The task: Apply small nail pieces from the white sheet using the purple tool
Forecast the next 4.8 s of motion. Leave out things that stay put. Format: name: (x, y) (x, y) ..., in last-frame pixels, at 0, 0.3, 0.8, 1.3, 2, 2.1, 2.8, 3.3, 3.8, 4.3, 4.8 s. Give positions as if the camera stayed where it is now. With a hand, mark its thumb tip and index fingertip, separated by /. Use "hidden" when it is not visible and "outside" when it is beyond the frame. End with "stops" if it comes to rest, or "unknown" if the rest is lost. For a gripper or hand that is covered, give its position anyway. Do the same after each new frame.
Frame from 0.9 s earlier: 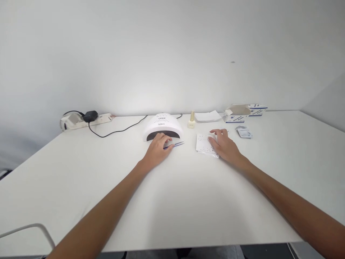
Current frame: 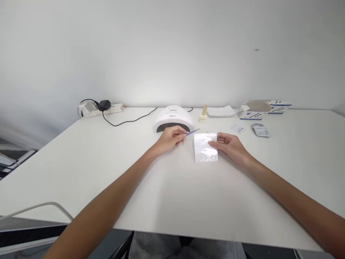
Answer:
purple tweezers: (189, 133) (184, 133) (187, 134) (186, 133) (193, 143) (195, 144) (196, 147) (196, 148) (198, 149) (197, 149) (190, 150)
white nail sticker sheet: (206, 147) (204, 151) (200, 153) (200, 153) (209, 155) stops
left hand: (185, 135)/(185, 136) (190, 138)/(189, 140) (191, 140)/(184, 144) (191, 141)/(185, 145) (190, 144)/(192, 146) (191, 145)/(193, 147) (195, 147)/(197, 151) (195, 148)/(198, 150) (195, 148)/(199, 149) (193, 149)/(197, 150) (168, 147)/(172, 148)
right hand: (210, 142)/(208, 138) (208, 143)/(203, 142) (207, 145)/(200, 145) (208, 145)/(206, 151) (213, 150)/(225, 153) (213, 150)/(225, 153) (217, 143)/(222, 144) (212, 152)/(213, 145) stops

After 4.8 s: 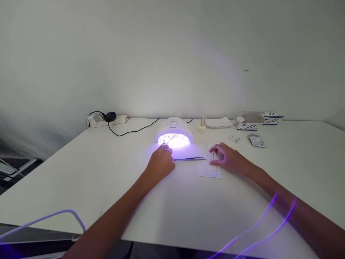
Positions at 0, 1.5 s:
purple tweezers: (190, 159) (196, 157)
left hand: (169, 156)/(173, 157) (188, 157)/(191, 155)

